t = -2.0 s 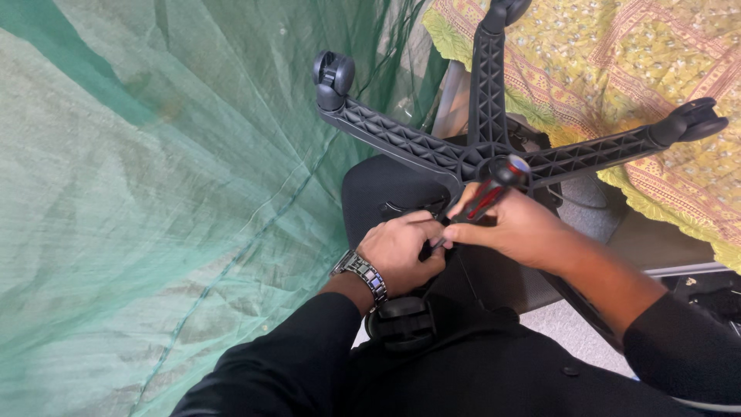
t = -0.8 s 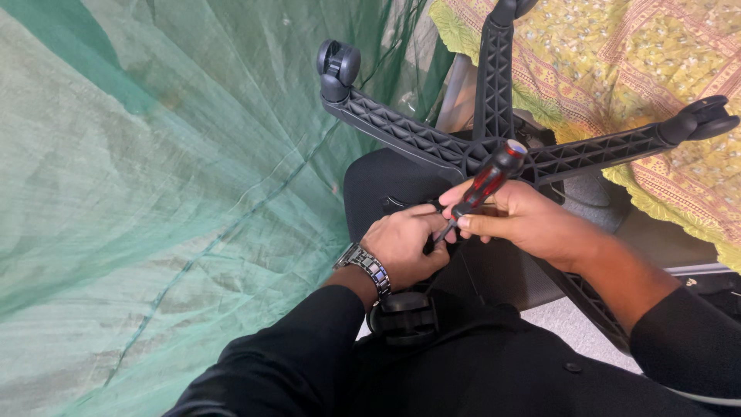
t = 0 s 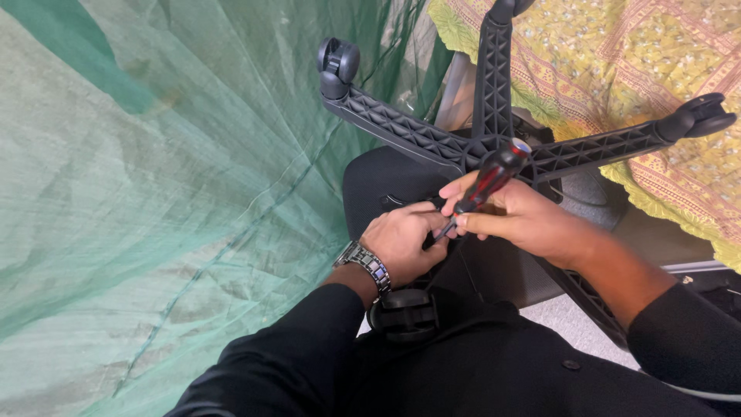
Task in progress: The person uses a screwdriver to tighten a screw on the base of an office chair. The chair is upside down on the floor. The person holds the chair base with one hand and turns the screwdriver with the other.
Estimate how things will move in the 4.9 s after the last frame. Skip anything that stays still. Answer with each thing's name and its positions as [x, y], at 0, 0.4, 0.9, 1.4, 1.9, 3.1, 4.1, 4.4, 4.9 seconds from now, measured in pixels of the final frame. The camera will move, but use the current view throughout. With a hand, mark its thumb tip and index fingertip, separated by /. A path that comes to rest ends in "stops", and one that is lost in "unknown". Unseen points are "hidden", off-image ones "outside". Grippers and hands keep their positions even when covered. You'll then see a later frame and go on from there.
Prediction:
right hand: [463, 221]/[448, 201] [457, 222]/[450, 206] [465, 220]/[452, 201] [469, 222]/[453, 204] [464, 219]/[453, 207] [467, 216]/[454, 201] [467, 214]/[451, 204] [471, 218]/[458, 196] [476, 210]/[458, 189]

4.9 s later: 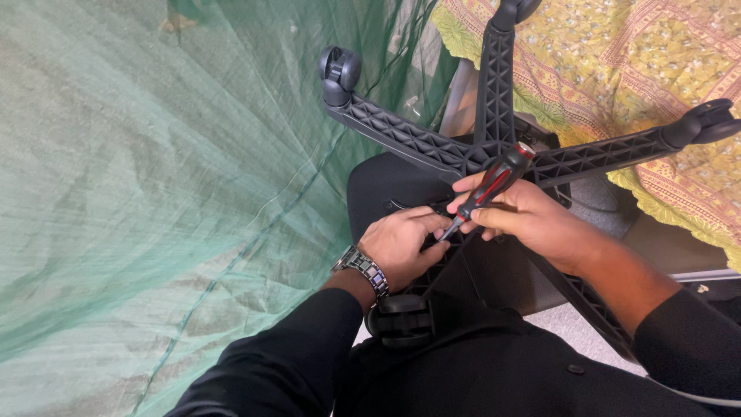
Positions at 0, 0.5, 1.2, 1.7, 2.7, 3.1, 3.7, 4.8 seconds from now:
red and black screwdriver: [486, 190] [481, 188] [526, 158] [509, 164] [517, 166] [545, 153] [531, 164] [502, 183]
left hand: [443, 249]/[448, 231] [444, 247]/[443, 234] [447, 249]/[454, 224] [464, 238]/[462, 224] [451, 234]/[454, 201] [448, 229]/[454, 204] [460, 233]/[467, 202] [466, 237]/[463, 220]
right hand: [476, 216]/[458, 195] [475, 215]/[457, 196] [503, 177]/[501, 172] [491, 185]/[493, 170] [488, 188]/[489, 173] [517, 165]/[522, 156] [504, 176]/[507, 170] [473, 198]/[477, 206]

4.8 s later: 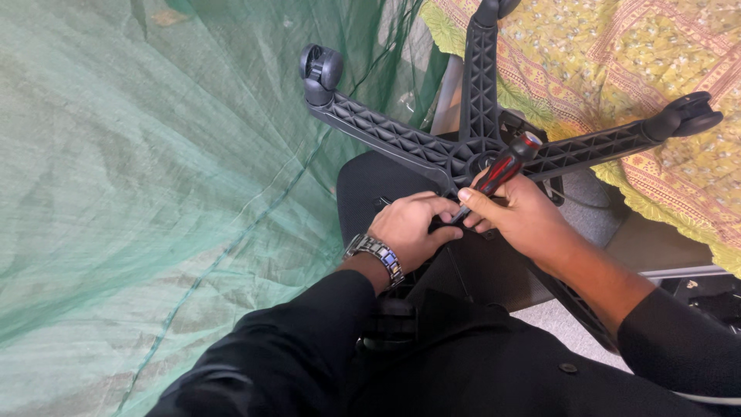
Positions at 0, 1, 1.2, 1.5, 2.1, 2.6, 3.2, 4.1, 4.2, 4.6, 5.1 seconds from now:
right hand: [463, 195]/[467, 203] [459, 206]/[460, 208] [471, 206]/[460, 187] [460, 208]/[461, 209] [472, 208]/[463, 193] [477, 214]/[463, 190] [466, 211]/[462, 201] [471, 214]/[458, 204] [462, 213]/[460, 206] [468, 213]/[461, 201] [458, 212]/[456, 213]

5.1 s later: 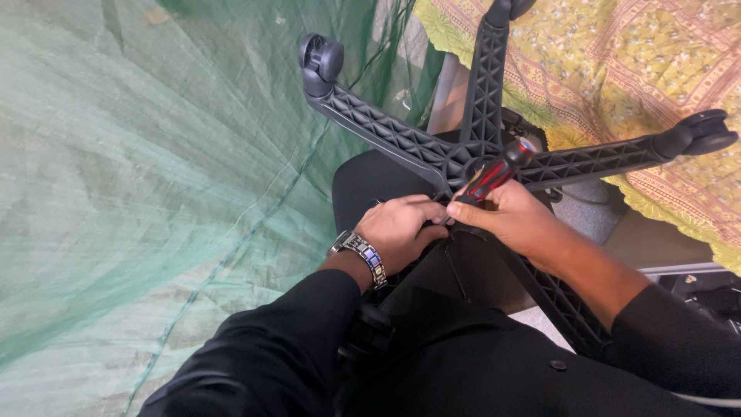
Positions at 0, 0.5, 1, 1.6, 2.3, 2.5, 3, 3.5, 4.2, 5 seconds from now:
red and black screwdriver: [484, 182] [480, 178] [482, 180] [489, 183] [489, 183] [486, 180] [483, 183] [489, 187] [484, 187] [543, 156]
right hand: [450, 209]/[449, 210] [464, 205]/[449, 187] [462, 205]/[450, 199] [455, 209]/[450, 209] [456, 208]/[446, 202] [458, 204]/[444, 197] [460, 217]/[446, 203] [457, 213]/[451, 206] [458, 216]/[448, 207] [504, 160]/[506, 153]

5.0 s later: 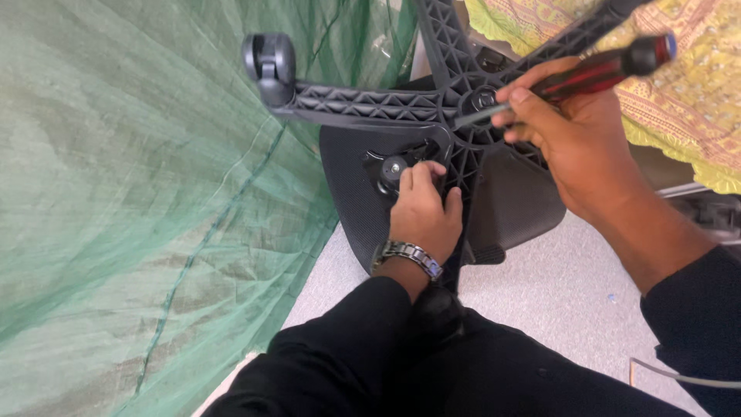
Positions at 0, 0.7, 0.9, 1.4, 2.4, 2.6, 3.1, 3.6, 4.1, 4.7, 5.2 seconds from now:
red and black screwdriver: [562, 87] [562, 114] [550, 119] [553, 119] [529, 115] [510, 111] [495, 114] [498, 110] [495, 106] [498, 111] [498, 114]
black five-legged office chair base: [476, 107] [485, 92] [472, 87] [462, 100] [470, 120] [469, 120] [471, 121] [471, 117] stops
left hand: [457, 189]/[439, 168] [480, 192]/[448, 209] [481, 189]/[451, 210] [499, 210]/[460, 230] [438, 171]/[420, 146] [446, 162]/[438, 141] [450, 152]/[440, 143] [451, 149]/[439, 143] [451, 148]/[443, 143] stops
right hand: [516, 96]/[517, 87] [524, 116]/[530, 98] [513, 125]/[514, 110] [510, 126]/[511, 103] [493, 127]/[492, 114] [477, 128]/[473, 117] [455, 139]/[468, 129] [456, 135]/[463, 124] [463, 138]/[461, 126] [455, 135]/[466, 126] [454, 141]/[465, 129]

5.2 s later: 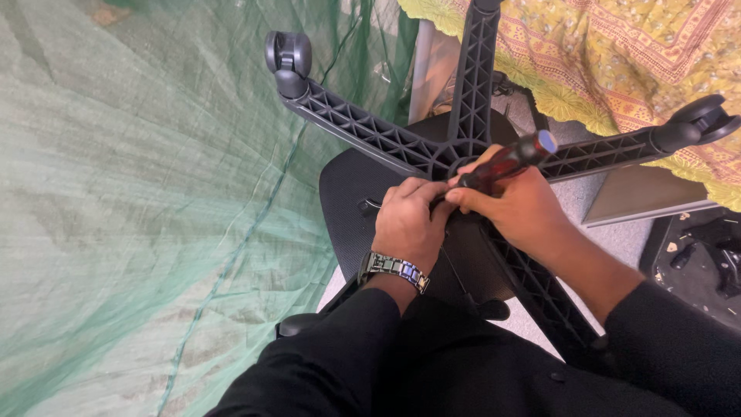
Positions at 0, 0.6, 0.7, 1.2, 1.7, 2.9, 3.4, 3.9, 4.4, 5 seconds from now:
red and black screwdriver: [496, 169] [494, 175] [494, 179] [491, 179] [487, 173] [482, 178] [468, 178] [482, 173] [471, 175] [481, 174]
black five-legged office chair base: [465, 166] [463, 168] [464, 173] [461, 171] [459, 175] stops
left hand: [448, 201]/[446, 190] [445, 203]/[445, 194] [446, 206]/[444, 197] [447, 207]/[446, 198] [446, 207]/[440, 198] stops
right hand: [452, 195]/[463, 182] [455, 200]/[453, 189] [466, 205]/[454, 185] [463, 207]/[449, 192] [453, 204]/[443, 192] [456, 211]/[445, 183] [450, 212]/[437, 195] [451, 207]/[441, 195] [440, 212]/[447, 192] [438, 205]/[445, 190]

